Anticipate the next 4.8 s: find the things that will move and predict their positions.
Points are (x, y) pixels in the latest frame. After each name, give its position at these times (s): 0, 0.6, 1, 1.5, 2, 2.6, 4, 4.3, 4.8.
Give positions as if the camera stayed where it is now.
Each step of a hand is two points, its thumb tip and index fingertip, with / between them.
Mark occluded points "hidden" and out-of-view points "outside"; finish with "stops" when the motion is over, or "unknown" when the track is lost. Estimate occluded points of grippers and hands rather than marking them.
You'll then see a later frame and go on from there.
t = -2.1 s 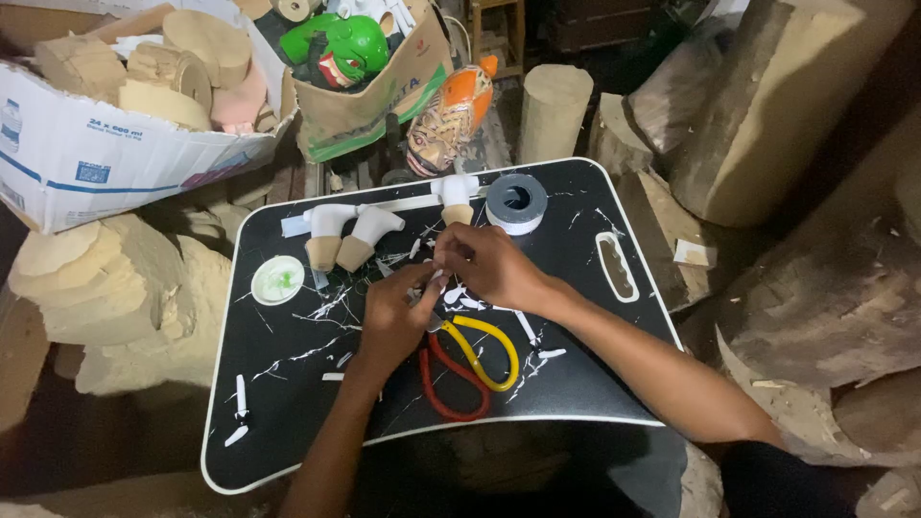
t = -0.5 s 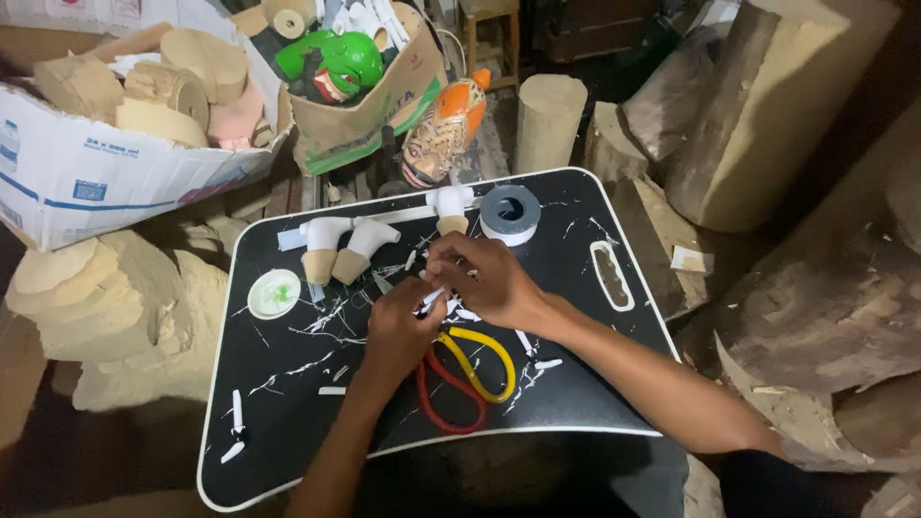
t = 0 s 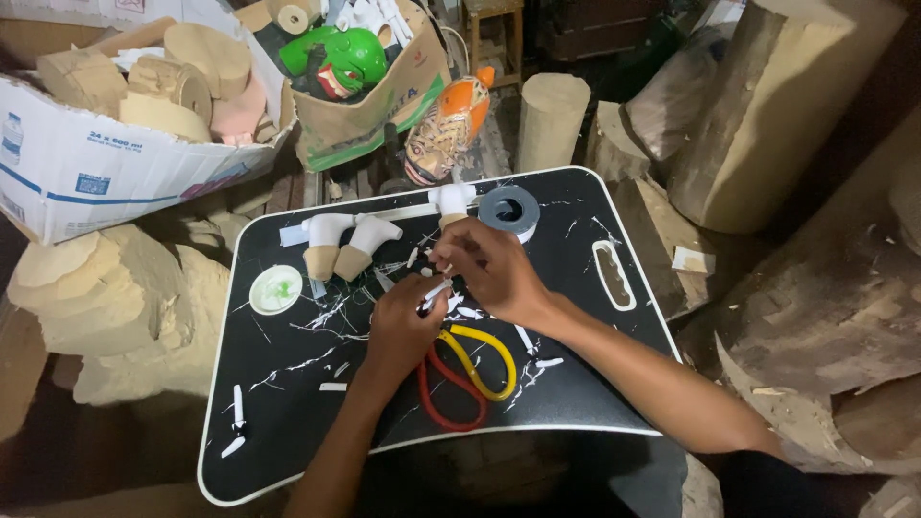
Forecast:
small white jointed puppet arm: (430, 298) (431, 298) (432, 299) (431, 304) (414, 297) (394, 301) (384, 282) hidden hidden
needle with thin white thread: (448, 272) (454, 262) (458, 256) (457, 260) (445, 265) (434, 273) (425, 257) stops
left hand: (448, 289)/(449, 282) (450, 292)/(451, 281) (451, 291)/(450, 279) (453, 295)/(453, 291) (446, 283)/(436, 263) (426, 275)/(424, 273) (410, 254)/(412, 249) (416, 259)/(414, 254) (419, 266)/(421, 261)
right hand: (443, 245)/(435, 245) (463, 225)/(463, 224) (471, 220)/(471, 219) (471, 227)/(474, 226) (451, 243)/(447, 238) (453, 250)/(453, 242) (444, 257)/(434, 251) stops

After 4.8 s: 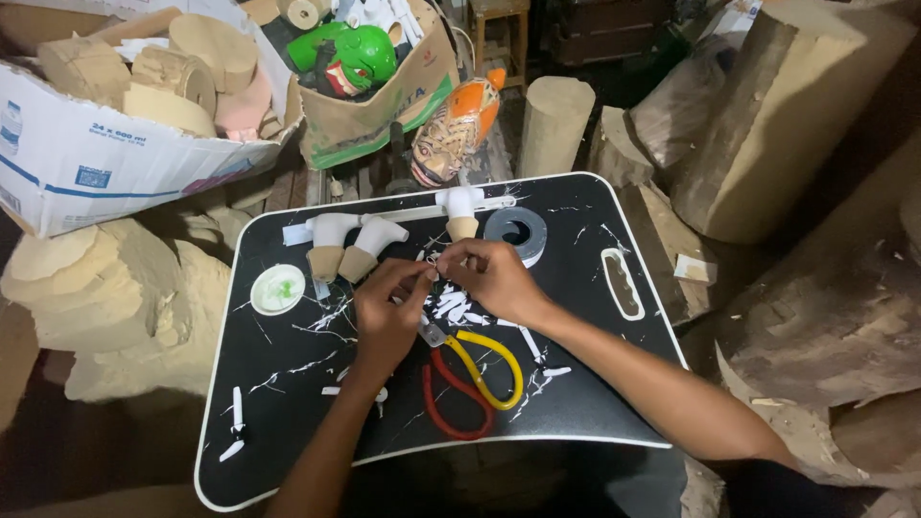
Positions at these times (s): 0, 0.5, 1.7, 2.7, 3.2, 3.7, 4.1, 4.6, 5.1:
left hand: (429, 272)/(431, 267) (434, 273)/(437, 268) (430, 274)/(433, 264) (420, 271)/(418, 264) (427, 284)/(426, 277) (436, 285)/(426, 267) (445, 291)/(436, 273) (430, 277)/(427, 270) (421, 271)/(421, 266)
right hand: (448, 264)/(438, 259) (444, 270)/(439, 262) (446, 270)/(438, 264) (436, 276)/(426, 268) (439, 274)/(424, 263) (443, 271)/(431, 264) (451, 264)/(441, 252) (441, 267)/(430, 253) (441, 281)/(435, 276)

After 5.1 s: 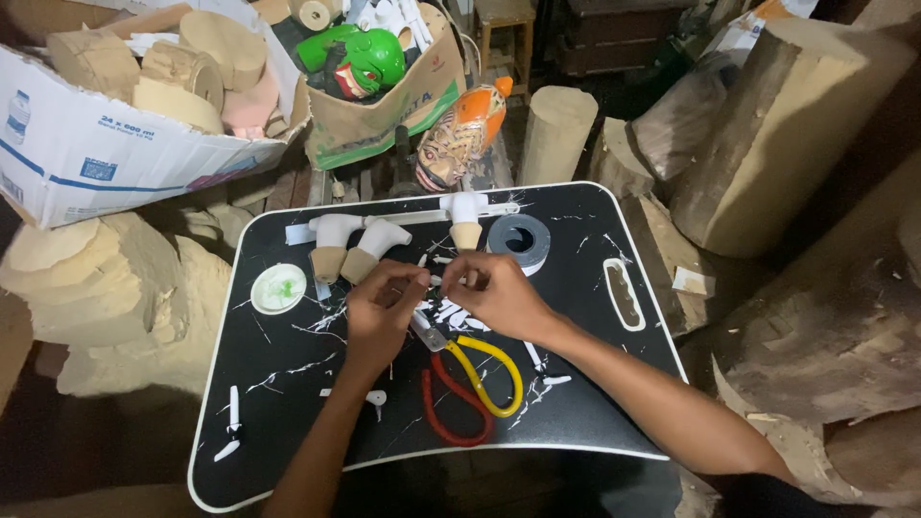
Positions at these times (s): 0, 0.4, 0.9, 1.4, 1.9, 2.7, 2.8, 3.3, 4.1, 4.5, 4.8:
small white jointed puppet arm: hidden hidden (412, 307) (396, 296) (393, 295) (405, 302) stops
needle with thin white thread: (436, 278) (441, 275) (442, 282) (441, 270) (438, 268) (436, 272) (437, 275) (444, 279) (438, 268) (451, 256) (445, 265)
left hand: (425, 274)/(425, 269) (427, 281)/(427, 279) (435, 286)/(441, 278) (425, 272)/(427, 271) (422, 272)/(421, 271) (415, 271)/(421, 269) (411, 276)/(421, 269) (438, 284)/(440, 284) (427, 275)/(425, 251) (437, 284)/(427, 245) (439, 284)/(437, 259)
right hand: (444, 285)/(439, 279) (460, 271)/(449, 270) (451, 285)/(446, 280) (457, 277)/(451, 274) (459, 273)/(455, 269) (454, 280)/(449, 274) (453, 281)/(450, 277) (455, 274)/(445, 278) (454, 272)/(444, 267) (467, 263)/(452, 258) (453, 272)/(443, 270)

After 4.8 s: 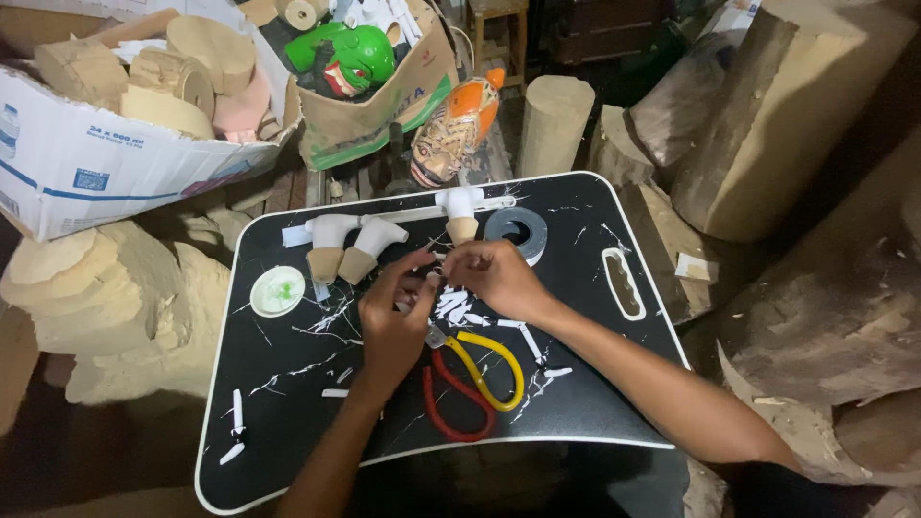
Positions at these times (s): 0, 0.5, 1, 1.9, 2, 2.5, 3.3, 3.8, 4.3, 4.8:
left hand: (435, 283)/(431, 258) (430, 281)/(440, 278) (431, 281)/(432, 282) (434, 281)/(432, 278) (434, 281)/(432, 276) (429, 287)/(430, 268) (429, 277)/(433, 279) stops

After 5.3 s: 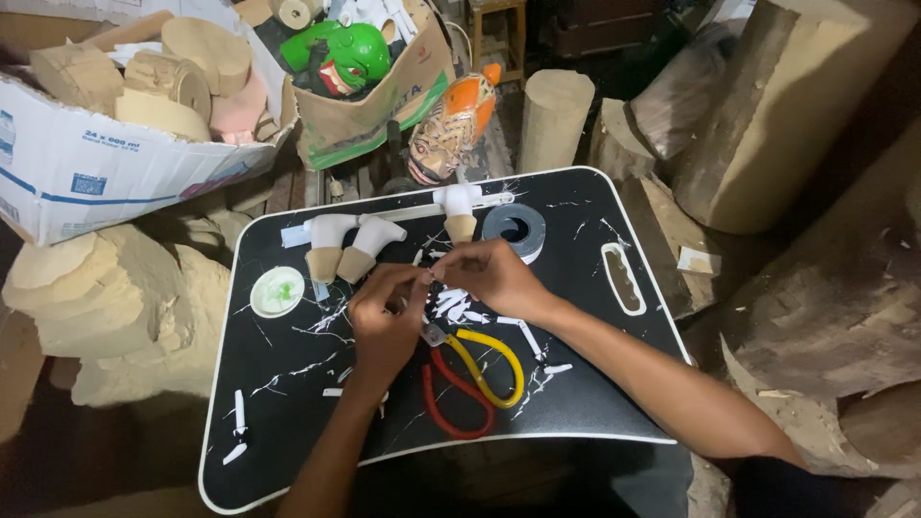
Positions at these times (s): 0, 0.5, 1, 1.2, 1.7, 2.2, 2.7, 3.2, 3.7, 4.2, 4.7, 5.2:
small white jointed puppet arm: hidden hidden hidden hidden hidden (425, 300) (412, 304) (396, 306) (395, 312) (401, 304) (403, 305) (412, 305)
small white jointed puppet arm: hidden hidden (448, 297) (448, 297) (442, 286) (444, 286) (432, 289) (414, 293) (411, 295) (417, 299) (438, 290) (434, 273)
needle with thin white thread: (430, 272) (423, 270) (422, 262) (408, 270) (423, 270) (436, 269) (448, 269) (446, 254) (447, 253) (460, 247) (462, 246) (418, 263)
left hand: (426, 274)/(428, 277) (398, 269)/(403, 278) (378, 270)/(384, 270) (368, 271)/(373, 268) (398, 270)/(365, 240) (457, 294)/(447, 268) (445, 287)/(437, 276) (421, 282)/(415, 284) (420, 283)/(414, 282) (431, 288)/(427, 286) (425, 289)/(437, 277) (410, 273)/(410, 257)
right hand: (441, 266)/(427, 264) (444, 265)/(436, 262) (457, 251)/(446, 248) (466, 273)/(448, 264) (458, 279)/(452, 273) (459, 278)/(447, 272) (459, 259)/(451, 253) (469, 239)/(460, 232) (470, 234)/(467, 232) (486, 217)/(481, 215) (497, 206)/(492, 203) (438, 275)/(429, 257)

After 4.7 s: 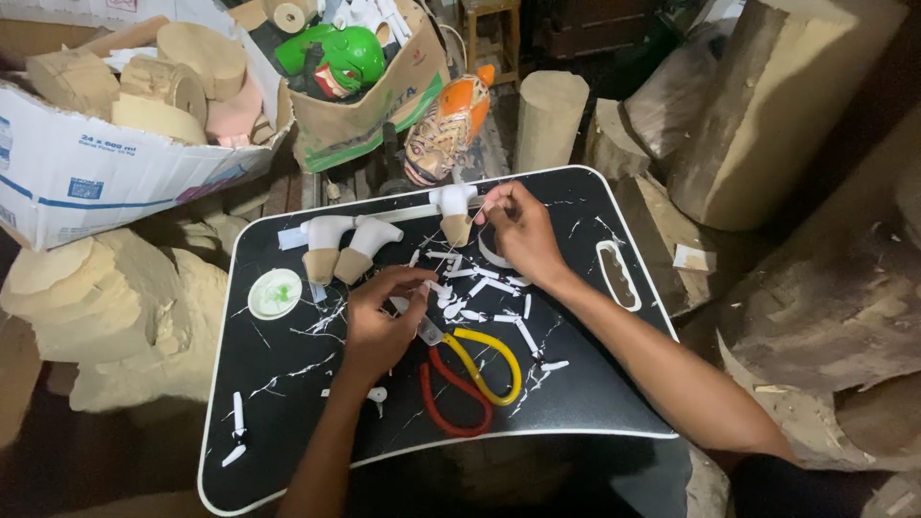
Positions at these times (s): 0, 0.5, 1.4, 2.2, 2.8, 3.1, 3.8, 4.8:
small white jointed puppet arm: (399, 304) (407, 303) (423, 320) (405, 303) (397, 258) (394, 252) (385, 236) (435, 375)
small white jointed puppet arm: (433, 288) (429, 271) (449, 292) (433, 275) (421, 261) (419, 259) (413, 254) (460, 345)
needle with thin white thread: (456, 245) (413, 261) (432, 281) hidden hidden hidden (408, 279) (425, 320)
left hand: (420, 287)/(432, 275) (405, 272)/(405, 256) (431, 292)/(432, 277) (432, 281)/(432, 278) (412, 275)/(412, 283) (419, 284)/(421, 283) (396, 263)/(395, 269) (423, 343)/(426, 335)
right hand: (491, 204)/(486, 202) (433, 273)/(423, 256) (446, 276)/(436, 278) (440, 274)/(435, 278) (441, 271)/(437, 268) (451, 260)/(439, 262) (428, 287)/(416, 286) (426, 314)/(417, 310)

